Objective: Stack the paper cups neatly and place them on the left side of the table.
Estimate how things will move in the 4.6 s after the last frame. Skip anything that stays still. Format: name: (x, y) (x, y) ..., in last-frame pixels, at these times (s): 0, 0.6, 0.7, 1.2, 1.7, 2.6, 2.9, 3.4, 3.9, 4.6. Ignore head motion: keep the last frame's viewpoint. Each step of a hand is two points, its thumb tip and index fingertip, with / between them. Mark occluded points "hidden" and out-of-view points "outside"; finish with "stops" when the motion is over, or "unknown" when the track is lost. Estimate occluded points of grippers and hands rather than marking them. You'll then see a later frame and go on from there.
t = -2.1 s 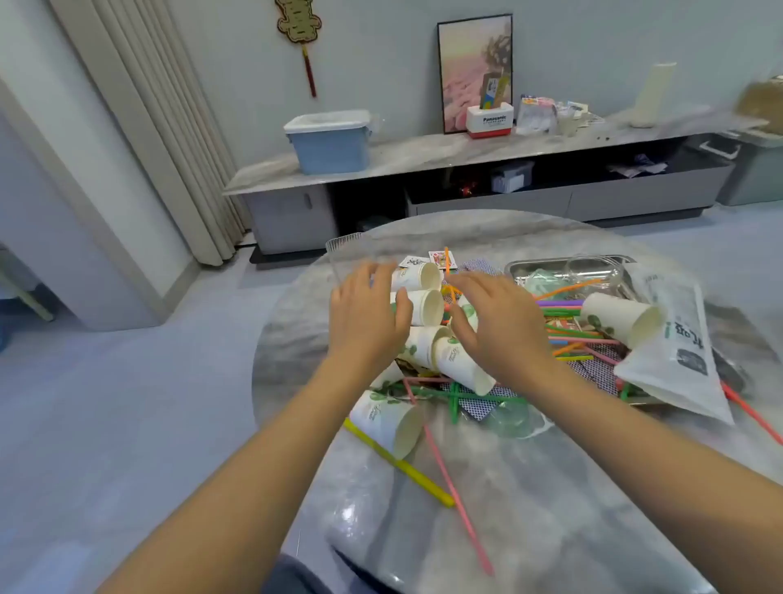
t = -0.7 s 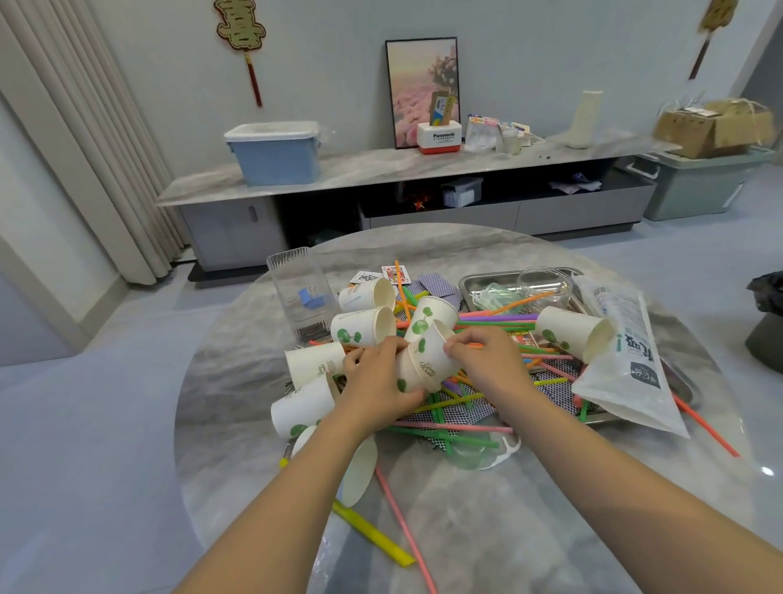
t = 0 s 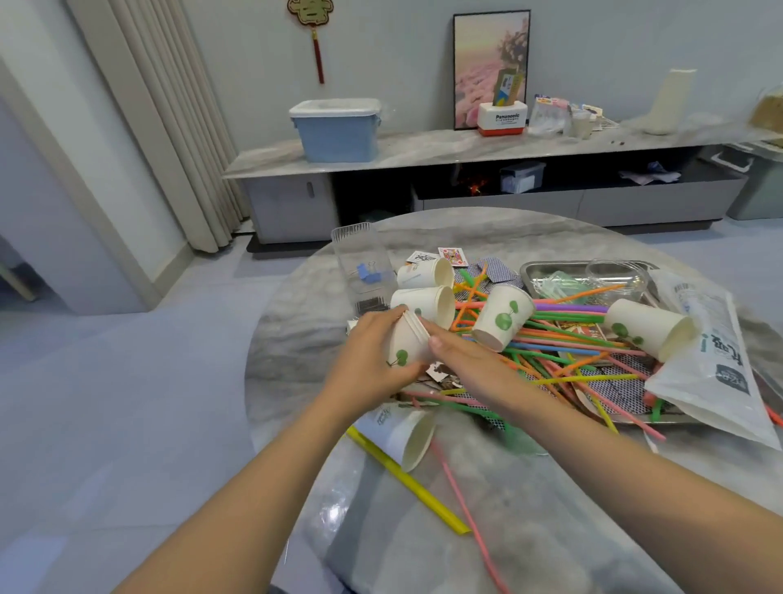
stack of white paper cups: (410, 340) (449, 351) (450, 358) (496, 344) (481, 369) (479, 399) (472, 394) (463, 364) (461, 358) (469, 344)
white paper cup with green print: (395, 373) (387, 373) (392, 374) (464, 317) hidden hidden hidden hidden hidden hidden
white paper cup with green print: (398, 435) (398, 435) (398, 435) (398, 435) (398, 435) (393, 424) (415, 366) hidden hidden hidden
left hand: (425, 359)/(409, 305) (381, 368)/(403, 341) (389, 366)/(403, 352) (433, 322)/(438, 332) (449, 408)/(436, 378) (383, 391)/(420, 363) (385, 362)/(399, 344) (445, 334)/(468, 339) (378, 336)/(374, 320) (444, 329)/(458, 303)
right hand: (424, 339)/(410, 309) (436, 378)/(453, 328) (434, 385)/(450, 324) (474, 372)/(486, 314) (470, 399)/(470, 333) (468, 431)/(460, 362) (460, 425)/(456, 361) (443, 398)/(442, 324) (447, 386)/(450, 316) (451, 376)/(462, 305)

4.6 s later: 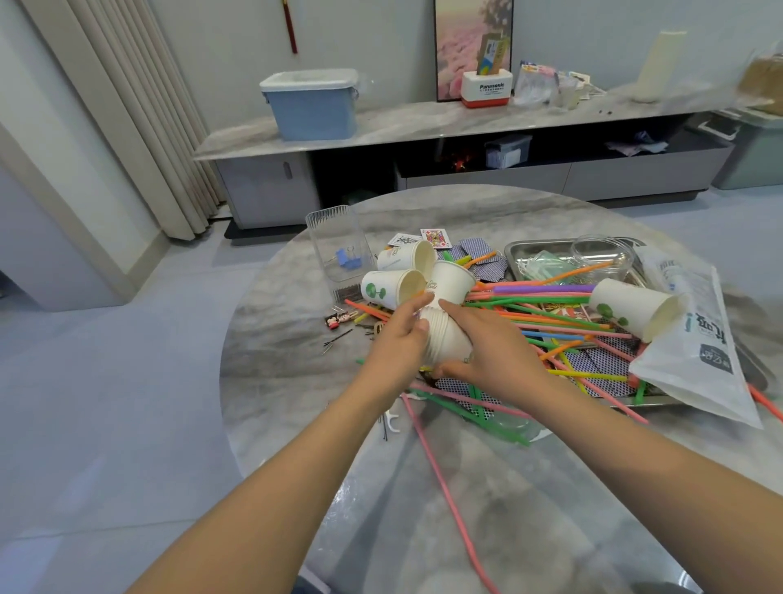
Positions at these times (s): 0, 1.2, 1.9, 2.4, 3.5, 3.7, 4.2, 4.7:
stack of white paper cups: (445, 336) (508, 296) (501, 304) (505, 294) (530, 289) (529, 283) (617, 302) (759, 327)
white paper cup with green print: (391, 288) (391, 288) (436, 269) hidden hidden hidden hidden hidden
white paper cup with green print: (406, 257) (406, 257) (406, 257) (406, 257) (469, 256) (488, 262) hidden hidden
left hand: (421, 320)/(435, 292) (487, 263)/(497, 261) (419, 240)/(422, 234) (473, 277)/(473, 292) (451, 243)/(456, 249) (471, 251)/(481, 269) (570, 277)/(583, 287) (664, 305)/(643, 290)
right hand: (430, 368)/(439, 293) (484, 320)/(521, 267) (482, 330)/(512, 272) (487, 321)/(515, 261) (510, 316)/(539, 259) (509, 314)/(535, 255) (594, 329)/(630, 281) (722, 351)/(781, 321)

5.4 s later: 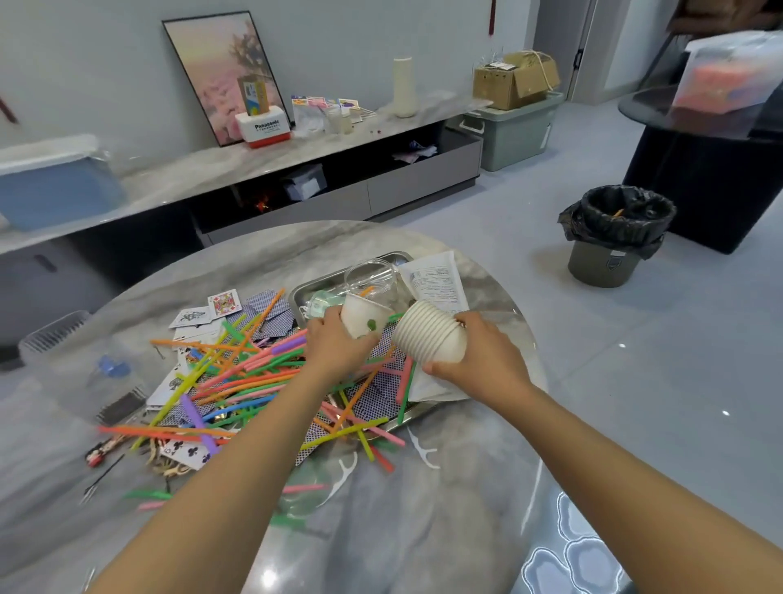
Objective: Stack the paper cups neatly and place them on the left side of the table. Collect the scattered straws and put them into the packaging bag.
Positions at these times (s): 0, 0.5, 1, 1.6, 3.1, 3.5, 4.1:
stack of white paper cups: (431, 334) (295, 383) (147, 430) outside outside stops
white paper cup with green print: (365, 317) (256, 347) hidden hidden hidden hidden hidden
left hand: (376, 332)/(341, 308) (254, 350)/(248, 354) (171, 404)/(115, 379) (20, 446)/outside outside outside outside
right hand: (421, 363)/(452, 316) (294, 419)/(315, 350) (164, 462)/(180, 389) (24, 466)/(11, 416) outside outside outside

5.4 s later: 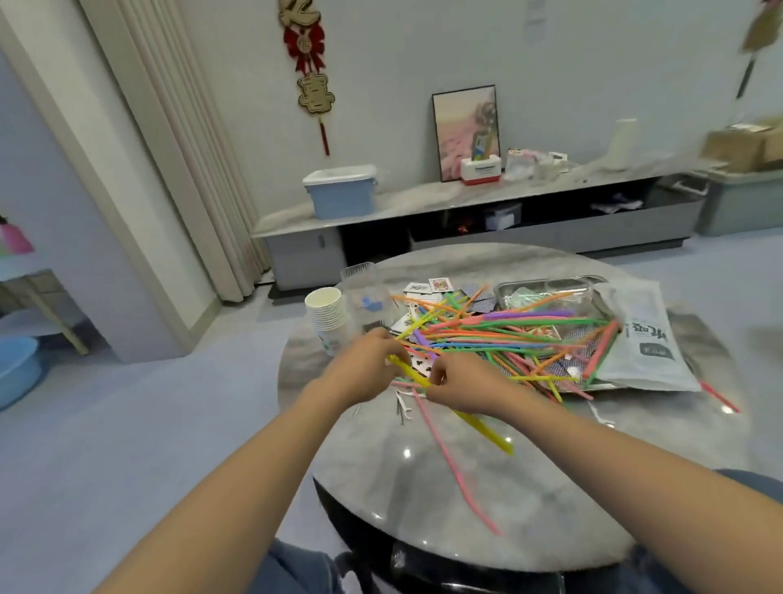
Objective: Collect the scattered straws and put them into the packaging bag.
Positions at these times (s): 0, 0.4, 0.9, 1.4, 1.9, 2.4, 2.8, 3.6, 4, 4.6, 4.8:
thick yellow straw: (451, 405) (494, 371) (491, 359) (479, 359) (498, 346) (479, 376) (438, 410) (449, 343) (464, 346) (485, 344) (501, 344)
bundle of colorful straws: hidden hidden hidden (491, 370) (509, 355) (492, 386) (456, 430) (446, 337) (463, 340) (483, 344) (499, 343)
thin pink straw: (471, 371) (471, 371) (480, 418) (481, 407) hidden hidden hidden hidden hidden hidden hidden
green straw: (444, 428) (444, 428) (444, 428) (444, 428) (444, 428) (444, 428) (445, 428) (419, 293) hidden hidden hidden
left hand: (402, 368)/(410, 362) (434, 354)/(437, 335) (450, 386)/(456, 386) (454, 366)/(454, 364) (437, 386)/(436, 387) (422, 377)/(424, 364) (401, 389)/(398, 385) (437, 320)/(445, 295) (473, 332)/(482, 303) (453, 288)/(463, 296) (422, 359)/(436, 326)
right hand: (424, 387)/(435, 388) (476, 358)/(491, 367) (490, 359)/(493, 367) (463, 373)/(473, 382) (491, 356)/(500, 363) (462, 391)/(478, 398) (424, 438)/(448, 423) (429, 347)/(447, 362) (440, 360)/(438, 359) (462, 343)/(475, 354) (474, 343)/(486, 346)

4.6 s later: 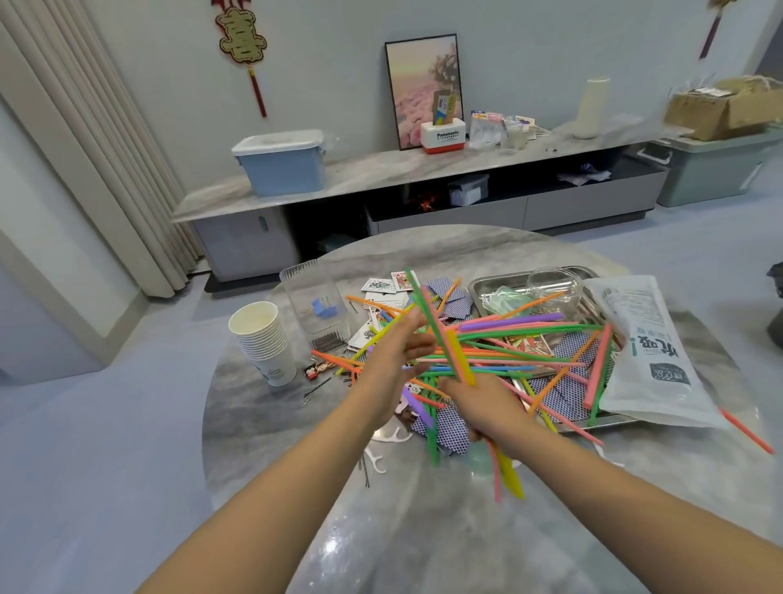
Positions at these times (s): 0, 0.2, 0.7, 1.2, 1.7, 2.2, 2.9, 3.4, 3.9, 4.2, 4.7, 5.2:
thick yellow straw: (471, 386) (492, 384) (516, 393) (521, 391) hidden hidden hidden hidden hidden hidden hidden hidden
bundle of colorful straws: (467, 382) (487, 378) (507, 372) (513, 365) (530, 366) (516, 376) (477, 404) (466, 379) (453, 385) (453, 391) (488, 403) (502, 403)
thick purple straw: (417, 407) (417, 407) (428, 386) (452, 375) (519, 398) (518, 410) (513, 451) hidden hidden hidden hidden hidden
red-orange straw: (340, 363) (340, 363) (360, 367) (382, 378) (382, 378) (370, 384) (386, 354) (438, 268) (449, 311) hidden hidden hidden
blue and green straws: hidden hidden hidden (458, 423) (458, 423) (458, 423) (458, 423) (458, 423) (458, 423) (458, 423) (458, 423) (437, 403)
left hand: (427, 313)/(440, 321) (388, 392)/(404, 346) (413, 381)/(421, 374) (427, 383)/(447, 377) (453, 379)/(479, 359) (388, 410)/(398, 394) (424, 405)/(432, 398) (437, 345)/(456, 328) (492, 382)/(484, 330) (494, 368)/(486, 369) (438, 317)/(456, 338) (448, 387)/(426, 401)
right hand: (439, 379)/(458, 398) (455, 376)/(471, 385) (475, 367)/(483, 375) (480, 364)/(477, 376) (499, 351)/(504, 365) (484, 354)/(491, 374) (434, 413)/(468, 417) (429, 384)/(436, 392) (426, 412)/(424, 402) (424, 412)/(425, 407) (447, 385)/(465, 401) (467, 393)/(491, 404)

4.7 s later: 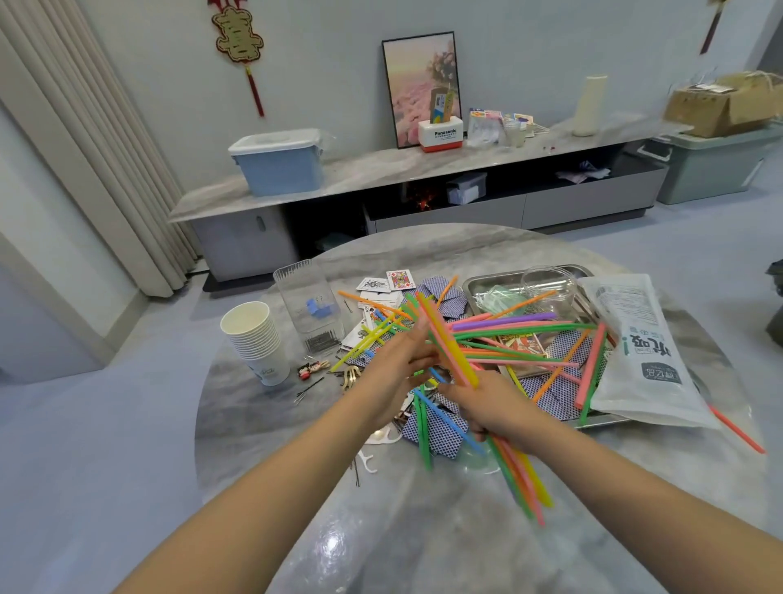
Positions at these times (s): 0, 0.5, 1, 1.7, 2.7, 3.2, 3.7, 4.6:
bundle of colorful straws: (477, 402) (492, 402) (483, 404) (455, 415) (516, 357) (578, 340) (660, 356) (698, 395)
blue and green straws: (431, 416) (428, 399) (393, 412) (365, 442) (478, 381) (563, 373) (706, 421) (777, 458)
white plastic packaging bag: (644, 352) (644, 352) (644, 352) (644, 352) (644, 352) (644, 352) (644, 352) (651, 328)
left hand: (426, 316)/(445, 337) (439, 386)/(418, 401) (416, 406)/(409, 421) (390, 414)/(397, 436) (427, 379)/(446, 387) (477, 351)/(517, 366) (586, 372)/(597, 380) (615, 362)/(611, 359)
right hand: (436, 384)/(454, 401) (457, 392)/(481, 403) (439, 386)/(446, 406) (408, 382)/(407, 406) (507, 317)/(499, 335) (560, 300)/(559, 326) (627, 328)/(631, 347) (658, 375)/(662, 381)

